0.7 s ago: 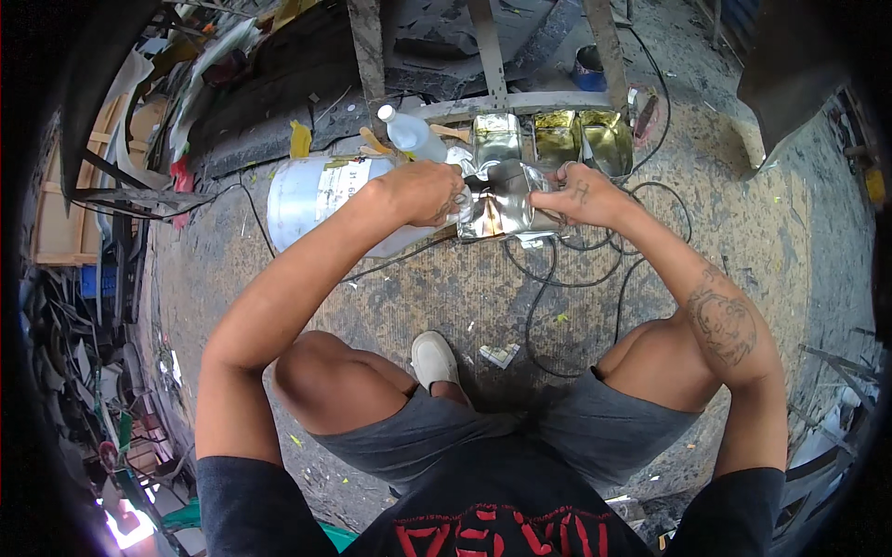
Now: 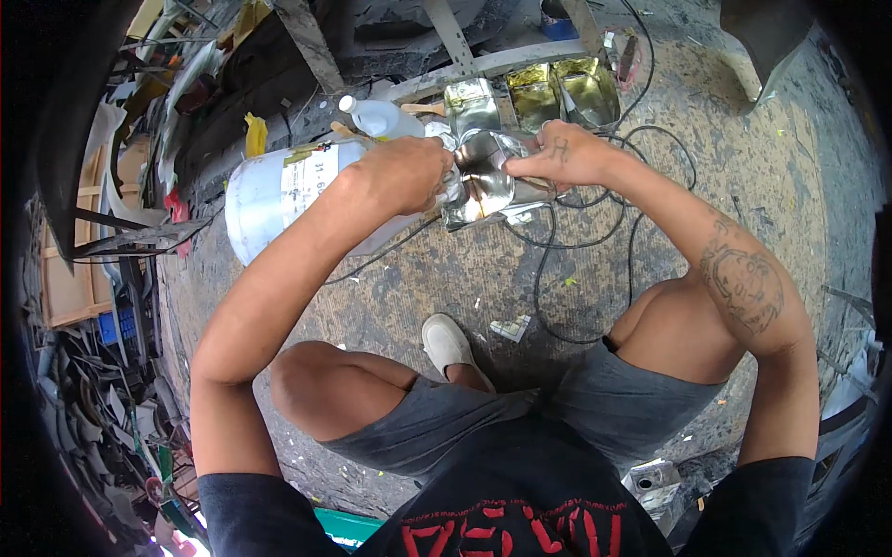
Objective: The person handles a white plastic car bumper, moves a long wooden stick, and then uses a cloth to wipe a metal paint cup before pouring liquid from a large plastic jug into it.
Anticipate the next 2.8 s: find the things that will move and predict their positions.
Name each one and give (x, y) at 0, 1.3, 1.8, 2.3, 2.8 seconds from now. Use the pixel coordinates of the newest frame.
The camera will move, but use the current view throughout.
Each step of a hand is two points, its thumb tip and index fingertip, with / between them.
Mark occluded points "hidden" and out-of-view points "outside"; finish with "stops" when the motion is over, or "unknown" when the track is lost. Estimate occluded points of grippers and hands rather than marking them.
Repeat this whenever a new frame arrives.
large white plastic jug: (321, 199) (300, 190) (287, 192) (283, 193) (276, 190)
left hand: (440, 186)/(425, 176) (431, 180)/(416, 167) (425, 170)/(398, 157) (423, 168)/(398, 156) (418, 163)/(398, 146)

